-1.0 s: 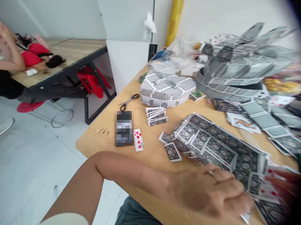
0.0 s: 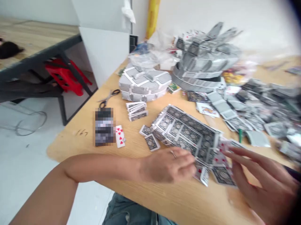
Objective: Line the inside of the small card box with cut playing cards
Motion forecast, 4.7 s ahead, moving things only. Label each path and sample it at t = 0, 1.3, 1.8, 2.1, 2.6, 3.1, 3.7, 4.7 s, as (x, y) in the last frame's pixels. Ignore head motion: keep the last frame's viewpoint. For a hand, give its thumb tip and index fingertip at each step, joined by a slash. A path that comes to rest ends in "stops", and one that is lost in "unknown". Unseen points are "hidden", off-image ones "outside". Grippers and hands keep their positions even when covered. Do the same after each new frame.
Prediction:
short folded playing card piece: (202, 174) (202, 174) (202, 174) (202, 174) (202, 174) (244, 186) (187, 150) (187, 149)
small rectangular playing-card box: (186, 134) (192, 134) (193, 135) (190, 134) (195, 135) (189, 134) (184, 130) (182, 129)
left hand: (185, 167)/(188, 159) (221, 167)/(220, 161) (219, 172)/(218, 168) (209, 165)/(212, 166) (198, 151)/(201, 152) (198, 160)/(200, 156) (186, 156)/(182, 151) (185, 154)/(180, 151)

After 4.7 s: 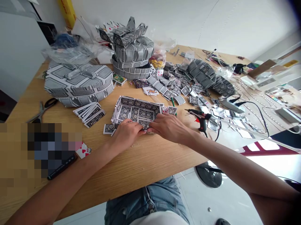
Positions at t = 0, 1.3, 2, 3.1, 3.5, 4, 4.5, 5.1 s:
long folded playing card strip: hidden hidden hidden hidden hidden (73, 138) (137, 120) (144, 124)
short folded playing card piece: (146, 127) (145, 127) (153, 129) (153, 129) (153, 129) (153, 129) (155, 128) (179, 122)
left hand: (145, 131)/(142, 131) (142, 133)/(142, 127) (117, 112)/(117, 111) (69, 138)/(33, 137) (66, 134)/(32, 132) (75, 138)/(66, 119) (127, 115)/(128, 115) (138, 117)/(139, 119)
right hand: (149, 130)/(156, 130) (178, 123)/(175, 121) (168, 131)/(166, 134) (114, 152)/(115, 158) (87, 123)/(89, 125) (78, 131)/(82, 129) (152, 130)/(149, 124) (183, 123)/(180, 119)

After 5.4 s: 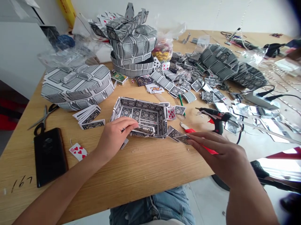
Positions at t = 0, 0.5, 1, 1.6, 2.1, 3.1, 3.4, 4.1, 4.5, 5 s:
long folded playing card strip: (143, 130) (144, 132) (143, 132) (143, 132) (142, 133) (146, 134) (147, 134) (149, 135) stops
short folded playing card piece: (184, 139) (168, 153) (166, 155) stops
left hand: (137, 125)/(139, 126) (136, 129)/(139, 130) (137, 132)/(139, 131) (132, 133)/(137, 129) (132, 132)/(137, 129) (135, 134)/(138, 132) (136, 134)/(138, 132) (139, 136)/(143, 134) (139, 137)/(145, 135) (143, 137)/(145, 134)
right hand: (191, 143)/(186, 138) (174, 149)/(171, 148) (153, 136)/(148, 132) (153, 136)/(148, 132) (153, 136)/(148, 133) (158, 136)/(154, 136) (157, 137)/(155, 137) (158, 136)/(155, 132) (159, 138)/(152, 135) (156, 138)/(151, 136)

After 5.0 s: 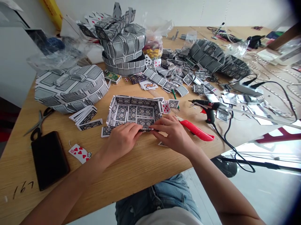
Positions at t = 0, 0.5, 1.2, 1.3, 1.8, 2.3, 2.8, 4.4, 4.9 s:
long folded playing card strip: (146, 129) (146, 131) (145, 127) (145, 127) (145, 127) (144, 128) (145, 128) (129, 124) hidden
left hand: (140, 131)/(142, 128) (138, 134)/(142, 130) (138, 129)/(142, 123) (137, 130)/(142, 124) (135, 127)/(142, 123) (136, 128)/(141, 126) (137, 130)/(143, 127) (136, 127)/(128, 127) unknown
right hand: (152, 131)/(148, 129) (154, 133)/(149, 130) (152, 128)/(150, 127) (153, 128)/(150, 128) (153, 128)/(151, 127) (152, 130)/(147, 128) (151, 130)/(147, 130) (165, 110)/(156, 99) (190, 105)/(186, 92)

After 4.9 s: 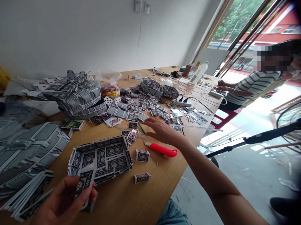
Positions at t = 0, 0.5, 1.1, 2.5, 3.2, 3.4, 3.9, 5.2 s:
long folded playing card strip: hidden hidden (105, 176) (115, 177) (115, 178) (116, 179) (116, 178) (107, 172)
right hand: (146, 136)/(140, 125) (186, 143)/(186, 149) (126, 171)/(120, 171) (132, 165)/(125, 149) (135, 166)/(127, 152) (131, 159)/(123, 155) (125, 158)/(127, 161) (117, 170)/(117, 171)

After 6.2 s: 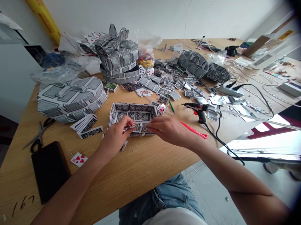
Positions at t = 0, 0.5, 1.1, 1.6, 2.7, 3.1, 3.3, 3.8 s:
black-handled scissors: (39, 135) (39, 135) (39, 135) (39, 135) (32, 135) (87, 157) (129, 174) (162, 168)
long folded playing card strip: (140, 128) (141, 128) (142, 128) (132, 125) (30, 129) (77, 155) (113, 174) (147, 167)
short folded playing card piece: hidden hidden hidden (147, 149) (163, 154) stops
left hand: (134, 127)/(133, 125) (134, 126)/(137, 123) (134, 127)/(138, 124) (131, 126)/(134, 123) (40, 137)/(30, 138) unknown
right hand: (149, 129)/(147, 131) (149, 130)/(147, 131) (149, 130)/(146, 131) (153, 147)/(146, 145) (182, 136)/(176, 133) (160, 165)/(153, 149) (140, 198)/(134, 163) (168, 174)/(157, 153)

